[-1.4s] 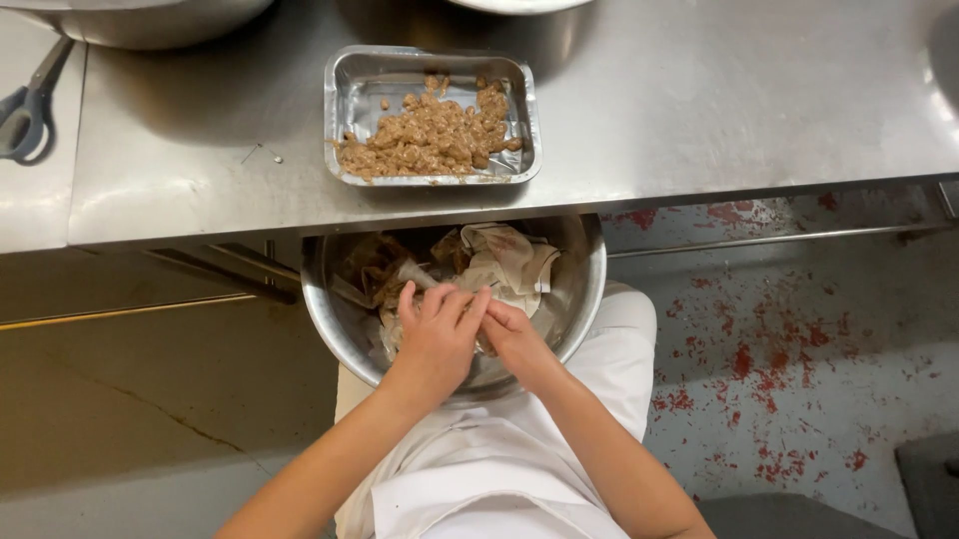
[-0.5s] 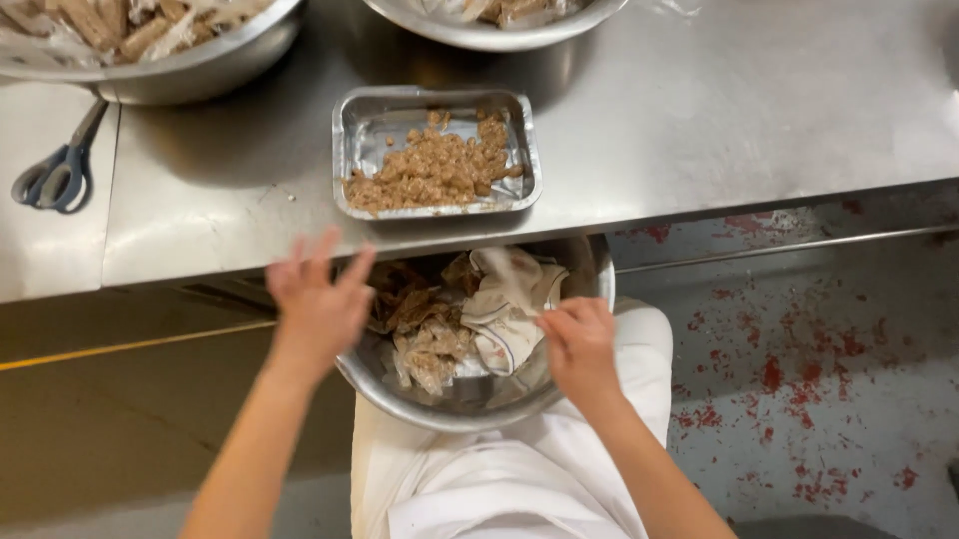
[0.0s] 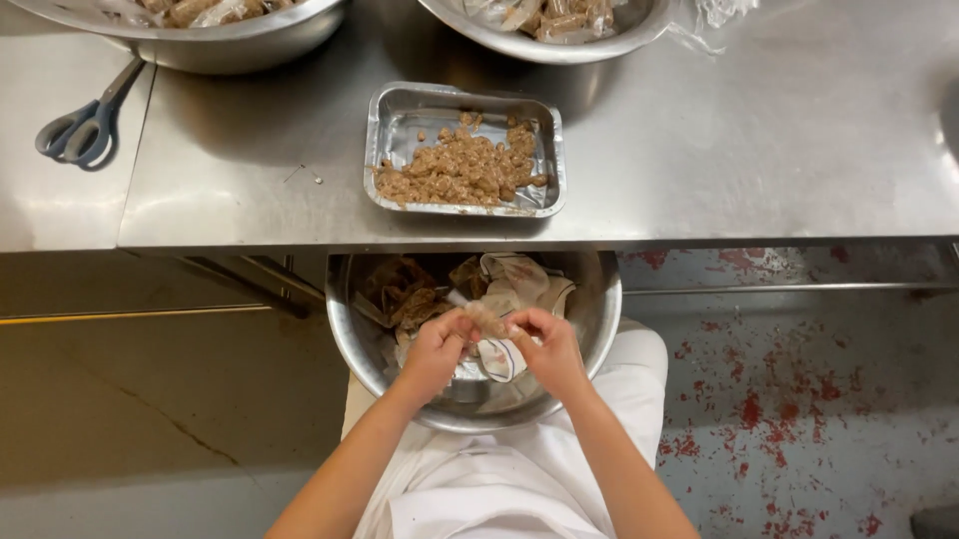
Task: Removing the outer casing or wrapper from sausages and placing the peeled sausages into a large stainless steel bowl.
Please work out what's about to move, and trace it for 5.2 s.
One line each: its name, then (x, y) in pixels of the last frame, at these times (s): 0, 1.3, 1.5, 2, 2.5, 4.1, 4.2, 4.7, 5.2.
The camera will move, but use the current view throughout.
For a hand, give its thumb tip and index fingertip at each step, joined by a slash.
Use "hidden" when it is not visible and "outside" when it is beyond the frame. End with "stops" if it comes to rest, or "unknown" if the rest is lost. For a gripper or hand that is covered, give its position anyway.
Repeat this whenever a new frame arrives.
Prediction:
large stainless steel bowl: (474, 317) (474, 317) (474, 317) (474, 317) (474, 317) (434, 311) (440, 312) (443, 317) (463, 317)
white cloth with blue stripe: (521, 299) (521, 299) (521, 299) (521, 299) (548, 307) (515, 345) stops
sausage in clear casing: (489, 322) (505, 362) (500, 369) (533, 352) (551, 363) hidden hidden hidden hidden
left hand: (467, 327)/(479, 344) (496, 360)/(494, 363) (497, 367)/(496, 363) (536, 330)/(537, 329) (551, 332)/(548, 311) unknown
right hand: (508, 329)/(504, 326) (508, 357)/(506, 348) (506, 365)/(512, 354) (534, 346)/(526, 347) (555, 333)/(548, 338) (697, 374)/(696, 365) (695, 368)/(692, 360) (658, 341)/(644, 333) (629, 341)/(602, 335)

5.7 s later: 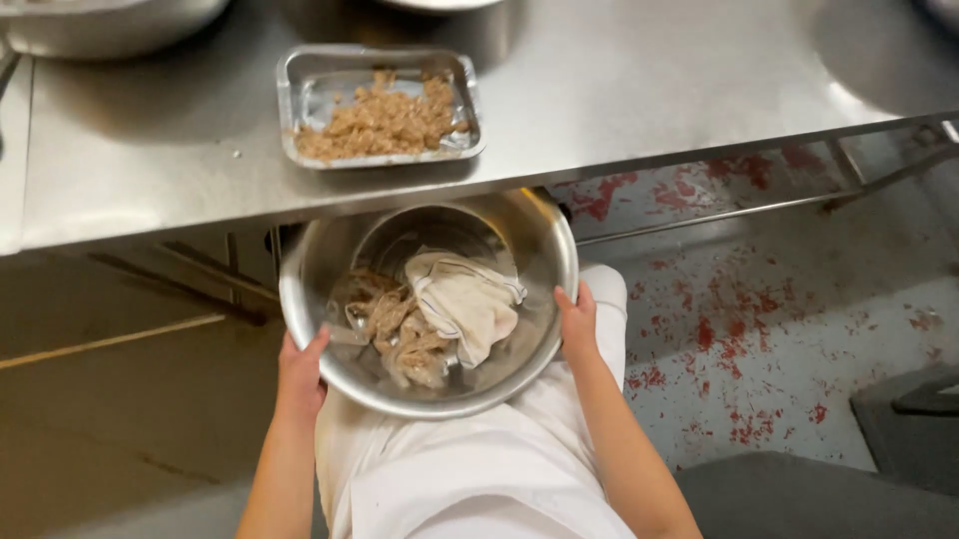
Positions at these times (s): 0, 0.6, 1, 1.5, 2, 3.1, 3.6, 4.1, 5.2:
sausage in clear casing: hidden hidden hidden hidden (392, 316) (470, 319) (472, 302) (491, 295) (451, 268)
left hand: (320, 330)/(300, 317) (471, 285)/(486, 241) (480, 403)/(499, 378) (407, 323)/(409, 298) (375, 321)/(384, 314) (423, 201)/(432, 219) (467, 293)/(478, 265) (479, 301)/(472, 296) (453, 272)/(466, 291)
right hand: (556, 292)/(560, 282) (571, 295)/(588, 284) (562, 308)/(578, 288) (493, 348)/(489, 341) (501, 340)/(492, 326) (475, 279)/(466, 284) (464, 289)/(458, 305) (496, 295)/(496, 308) (469, 246)/(460, 254)

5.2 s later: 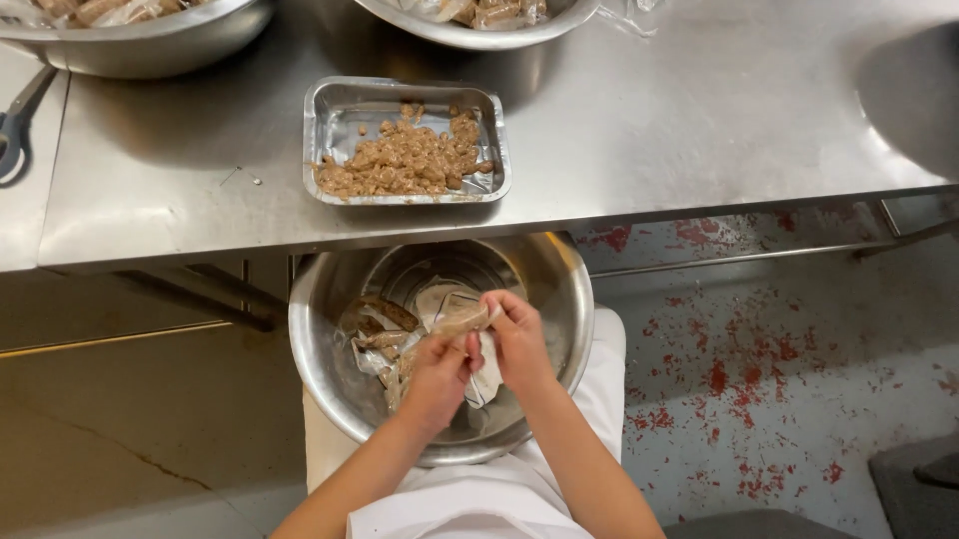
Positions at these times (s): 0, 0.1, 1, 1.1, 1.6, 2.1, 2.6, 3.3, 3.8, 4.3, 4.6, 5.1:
white cloth with blue stripe: (454, 322) (454, 322) (454, 322) (454, 322) (454, 322) (454, 322) (454, 322) (454, 322) (454, 322) (487, 327) (505, 325) (513, 327)
sausage in clear casing: (463, 323) (466, 356) (471, 343) (476, 338) (475, 362) (479, 361) (484, 349) (495, 384) (513, 375) (523, 364) (520, 356) (541, 341)
metal safety pin: (229, 177) (229, 177) (362, 272) (378, 284) (464, 346) (261, 180) (269, 186) stops
left hand: (465, 327)/(476, 348) (446, 322)/(459, 342) (315, 226)/(292, 205) (333, 251)/(313, 220) (477, 341)/(481, 340) (270, 195)/(282, 179) (479, 345)/(480, 340) (482, 379)/(483, 387) (505, 367)/(511, 367) (473, 354)/(471, 349) (513, 332)/(517, 324) (524, 348)/(528, 339)
right hand: (484, 303)/(473, 312) (477, 315)/(470, 325) (503, 324)/(495, 328) (507, 318)/(498, 322) (498, 328)/(490, 340) (506, 332)/(498, 343) (486, 341)/(482, 337) (503, 381)/(500, 364) (514, 367)/(508, 359) (531, 337)/(518, 337) (519, 346)/(510, 349) (540, 322)/(539, 320)

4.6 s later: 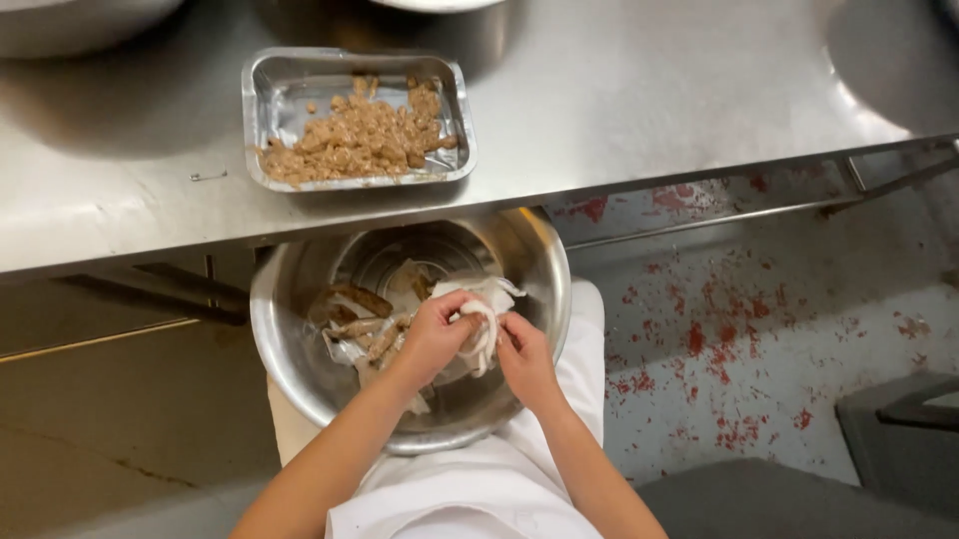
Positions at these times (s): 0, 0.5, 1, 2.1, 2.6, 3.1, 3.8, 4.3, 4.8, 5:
white cloth with blue stripe: (477, 311) (484, 315) (453, 315) (418, 306) (418, 306) (418, 306) (418, 306) (418, 306) (455, 296) (476, 311)
sausage in clear casing: (496, 340) (517, 324) (477, 344) (455, 340) (447, 344) (451, 341) (448, 372) (466, 359) (506, 346) (498, 336)
metal safety pin: (208, 175) (208, 175) (208, 175) (451, 333) (421, 314) (229, 208) stops
left hand: (487, 316)/(491, 308) (498, 334)/(502, 324) (479, 319)/(483, 302) (458, 332)/(457, 332) (423, 314)/(430, 308) (426, 321)/(420, 310) (444, 368)/(440, 362) (456, 349)/(457, 353) (476, 316)/(471, 313) (492, 316)/(492, 316)
right hand: (495, 330)/(486, 333) (515, 304)/(513, 302) (478, 343)/(481, 342) (474, 319)/(470, 322) (473, 323)/(471, 322) (478, 331)/(473, 328) (454, 358)/(456, 346) (473, 348)/(460, 350) (521, 319)/(509, 323) (503, 323)/(493, 330)

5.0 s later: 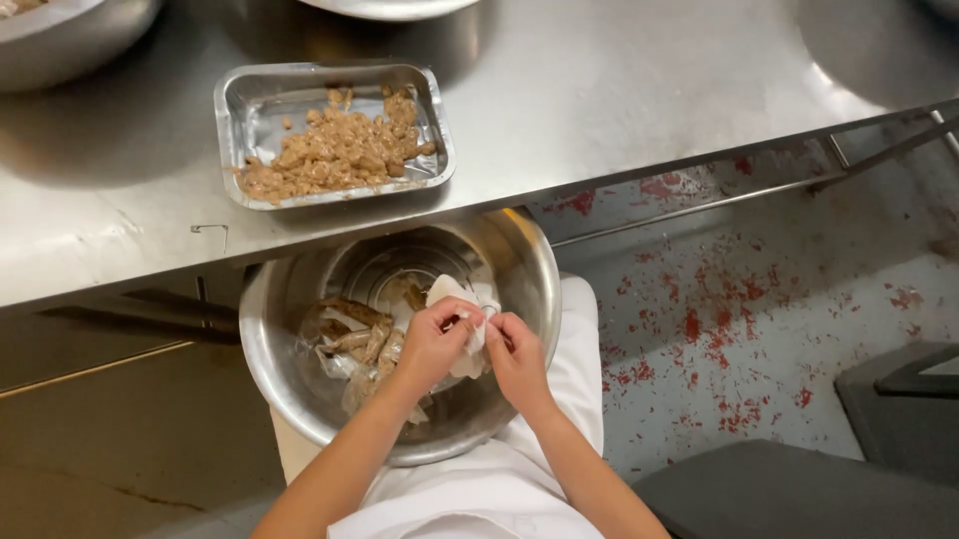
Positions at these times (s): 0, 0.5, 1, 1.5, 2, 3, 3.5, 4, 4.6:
white cloth with blue stripe: (460, 316) (445, 328) stops
sausage in clear casing: (489, 338) (517, 340) hidden hidden hidden hidden hidden hidden hidden
sausage in clear casing: hidden hidden hidden hidden (443, 343) (454, 354) (576, 341) (445, 343) (446, 347)
left hand: (480, 319)/(480, 319) (520, 350)/(509, 309) (308, 217)/(173, 120) (321, 311)/(316, 299) (404, 344)/(442, 333) (439, 362)/(443, 355) (349, 184)/(339, 184) (425, 324)/(423, 293) (445, 333)/(437, 307)
right hand: (492, 325)/(483, 332) (540, 328)/(528, 317) (490, 363)/(484, 342) (470, 386)/(460, 379) (453, 339)/(442, 352) (459, 353)/(459, 364) (587, 320)/(570, 342) (455, 326)/(446, 334) (458, 334)/(452, 332)

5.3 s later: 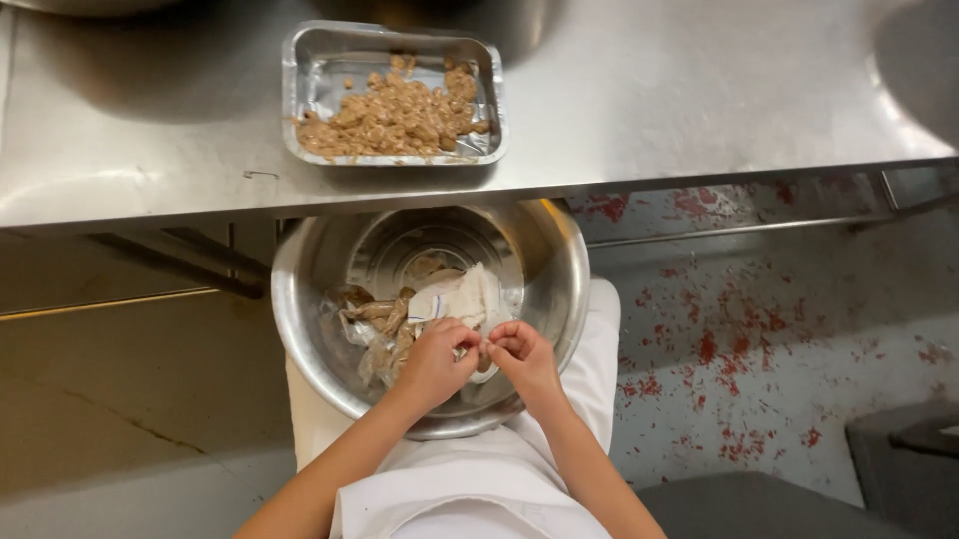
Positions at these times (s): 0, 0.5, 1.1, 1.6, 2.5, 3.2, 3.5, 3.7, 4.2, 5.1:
white cloth with blue stripe: (465, 302) (465, 302) (486, 319) (482, 286) stops
sausage in clear casing: (484, 356) (499, 359) (511, 338) hidden hidden hidden hidden hidden hidden hidden
sausage in clear casing: hidden hidden hidden hidden (448, 345) (461, 326) (480, 336) (528, 327) (493, 301) (450, 325)
left hand: (477, 353)/(479, 349) (492, 320)/(497, 316) (512, 310)/(512, 314) (415, 310)/(447, 284) (410, 239)/(423, 263) (452, 317)/(470, 288) (469, 334)/(460, 329) (472, 293)/(471, 277) (435, 298)/(431, 251) (452, 301)/(453, 284)
right hand: (486, 348)/(490, 334) (508, 334)/(496, 335) (513, 334)/(505, 337) (462, 314)/(452, 304) (437, 305)/(418, 299) (457, 309)/(441, 315) (481, 325)/(477, 338) (527, 322)/(521, 334) (493, 297)/(488, 306) (450, 321)/(451, 311)

